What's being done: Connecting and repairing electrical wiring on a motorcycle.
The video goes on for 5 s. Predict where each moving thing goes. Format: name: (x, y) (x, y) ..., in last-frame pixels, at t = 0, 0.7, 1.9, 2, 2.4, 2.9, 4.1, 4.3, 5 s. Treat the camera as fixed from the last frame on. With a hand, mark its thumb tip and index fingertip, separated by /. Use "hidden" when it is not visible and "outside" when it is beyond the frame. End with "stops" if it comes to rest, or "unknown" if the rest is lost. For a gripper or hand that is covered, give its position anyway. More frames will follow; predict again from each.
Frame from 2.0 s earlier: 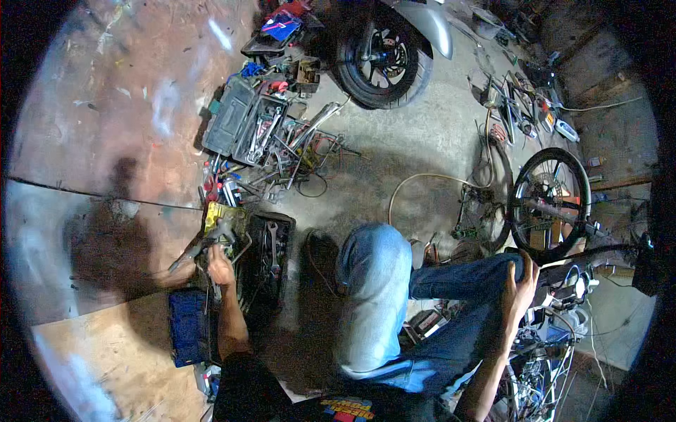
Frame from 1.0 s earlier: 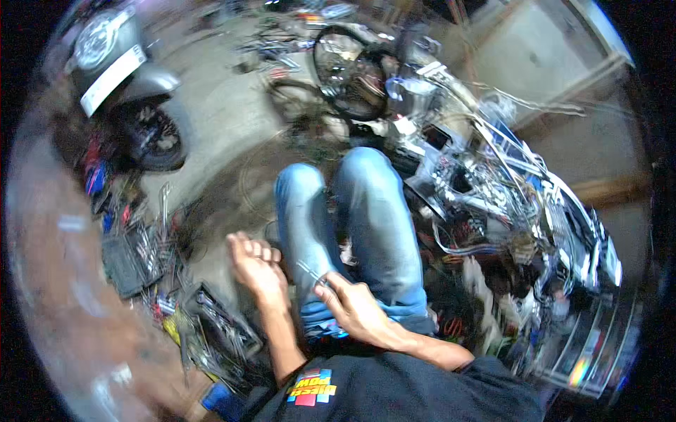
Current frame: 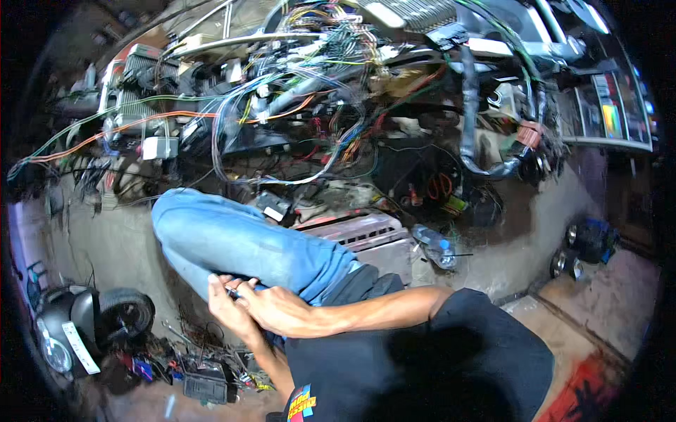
orange-handled scissors: (438, 189) hidden (368, 214) (338, 235) (276, 293) (256, 286) (252, 266) (258, 262) (236, 294)
small thin metal pin: (231, 292) (241, 212) hidden hidden hidden (214, 254) hidden hidden (206, 244)
left hand: (209, 279)/(229, 282) (243, 222)/(256, 205) (207, 237)/(217, 234) (204, 241)/(213, 240) (200, 253)/(215, 244) (212, 264)/(221, 250) (213, 258)/(215, 258) (196, 248)/(202, 237) (205, 256)/(211, 249)
right hand: (247, 304)/(244, 285) (431, 184)/(433, 185) (408, 242)/(407, 225) (374, 250)/(377, 236) (266, 263)/(269, 257) (242, 256)/(252, 260) (244, 228)/(263, 241) (253, 219)/(273, 233) (218, 259)/(237, 276)

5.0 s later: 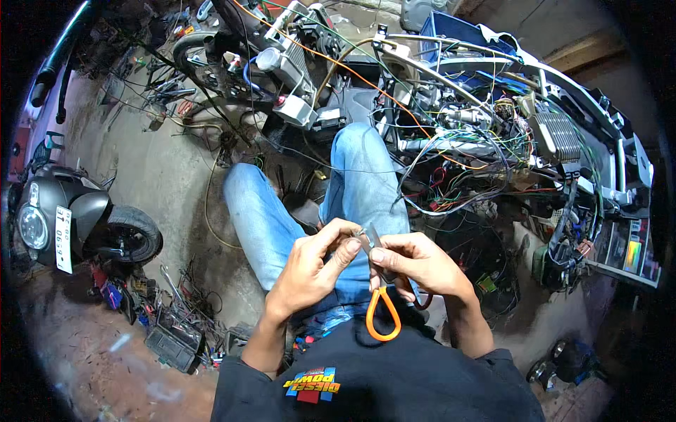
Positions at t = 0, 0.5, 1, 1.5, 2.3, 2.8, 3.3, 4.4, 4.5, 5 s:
orange-handled scissors: (383, 289) (384, 288) (383, 278) (392, 275) (385, 282) (390, 262) (389, 284) (394, 286) (394, 287) (423, 260)
small thin metal pin: (359, 232) (359, 235) (368, 227) (362, 225) (363, 234) (351, 244) (364, 248) (372, 248) (373, 249) (348, 244)
left hand: (356, 243)/(356, 239) (359, 243)/(353, 243) (373, 234)/(367, 230) (374, 240)/(369, 237) (370, 244)/(357, 245) (370, 252)/(357, 255) (362, 247)/(364, 249) (369, 253)/(359, 255) (369, 255)/(360, 256) (345, 251)/(338, 250)
right hand: (378, 252)/(376, 273) (376, 255)/(381, 276) (386, 247)/(387, 260) (395, 246)/(396, 260) (374, 251)/(382, 267) (392, 228)/(395, 245) (373, 256)/(393, 271) (380, 259)/(389, 266) (380, 260)/(388, 266) (433, 222)/(434, 238)

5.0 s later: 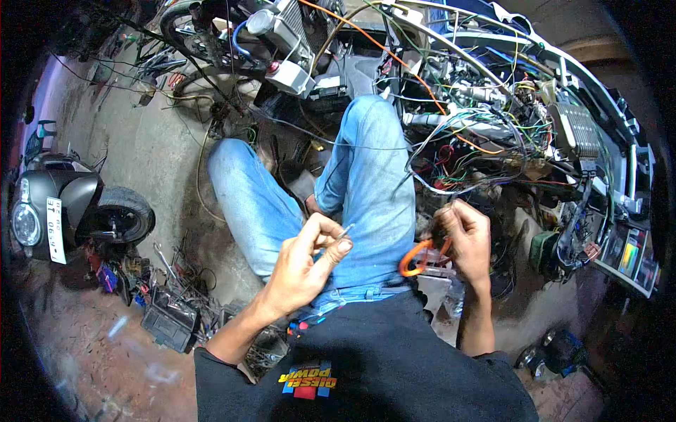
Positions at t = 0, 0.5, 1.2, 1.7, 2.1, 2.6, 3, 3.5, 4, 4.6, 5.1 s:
orange-handled scissors: (428, 248) (382, 294) (403, 266) (391, 294) (396, 291) (400, 297) (389, 289) (433, 271) (459, 270) (431, 293) hidden
small thin metal pin: (346, 230) (360, 239) (365, 241) (368, 243) (374, 250) (373, 247) (384, 238) (315, 177) hidden hidden hidden
left hand: (344, 238)/(336, 236) (357, 247)/(355, 239) (352, 245)/(335, 246) (364, 254)/(359, 249) (370, 253)/(358, 252) (372, 257)/(362, 254) (379, 248)/(368, 248) (319, 190)/(327, 196) (348, 169)/(350, 172) (368, 161)/(372, 161) (358, 201)/(367, 198)
right hand: (441, 208)/(441, 224) (369, 251)/(367, 280) (413, 211)/(401, 240) (375, 253)/(376, 280) (381, 254)/(381, 281) (382, 255)/(385, 282) (390, 243)/(392, 268) (421, 224)/(411, 248) (465, 243)/(456, 251) (435, 272)/(437, 273) (389, 253)/(394, 218)

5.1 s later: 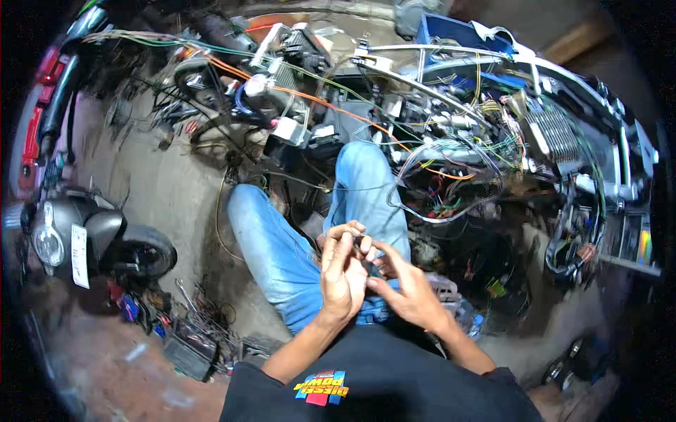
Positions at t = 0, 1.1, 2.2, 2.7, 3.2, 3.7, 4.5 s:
left hand: (343, 235)/(351, 232) (322, 158)/(315, 159) (329, 148)/(322, 140) (328, 143)/(326, 139) (328, 142)/(326, 139) (333, 149)/(327, 143) (340, 150)/(330, 140)
right hand: (377, 278)/(381, 248) (335, 150)/(346, 149) (331, 130)/(346, 121) (327, 128)/(331, 122) (324, 130)/(329, 127) (336, 141)/(340, 140) (340, 138)/(345, 136)

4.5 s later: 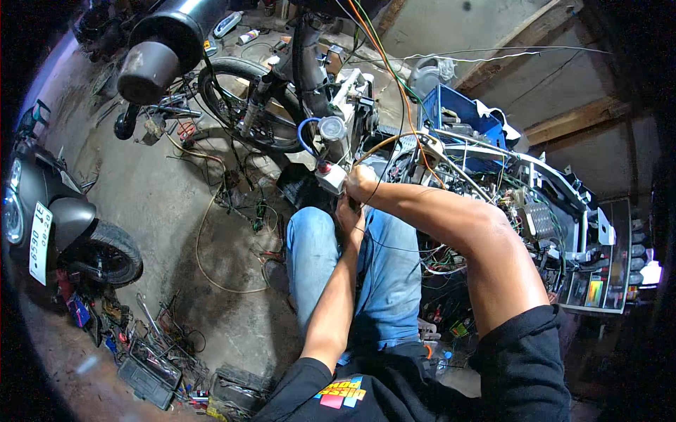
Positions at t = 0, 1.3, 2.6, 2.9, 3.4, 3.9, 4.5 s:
left hand: (360, 202)/(352, 191) (347, 193)/(336, 188) (344, 184)/(334, 178) (339, 178)/(335, 172) (329, 168)/(329, 162) (342, 188)/(348, 178) (357, 184)/(344, 190)
right hand: (353, 187)/(356, 186) (334, 173)/(335, 167) (430, 295)/(440, 282) (464, 314)/(458, 312) (429, 311)/(423, 311) (372, 289)/(368, 282) (378, 298)/(382, 298)

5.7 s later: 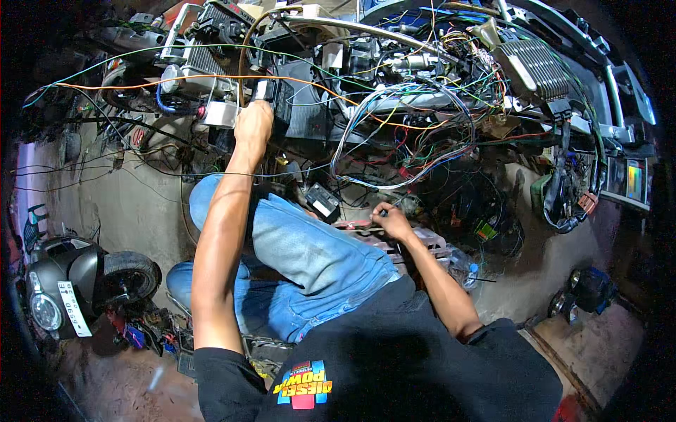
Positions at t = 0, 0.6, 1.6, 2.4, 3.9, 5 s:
left hand: (264, 103)/(259, 114) (262, 107)/(258, 104) (261, 110)/(260, 99) (264, 103)/(257, 107) (287, 133)/(277, 141) (387, 172)/(380, 172)
right hand: (370, 217)/(377, 216) (374, 223)/(376, 215) (377, 166)/(382, 158) (396, 186)/(400, 181) (385, 194)/(379, 200) (397, 199)/(391, 200)

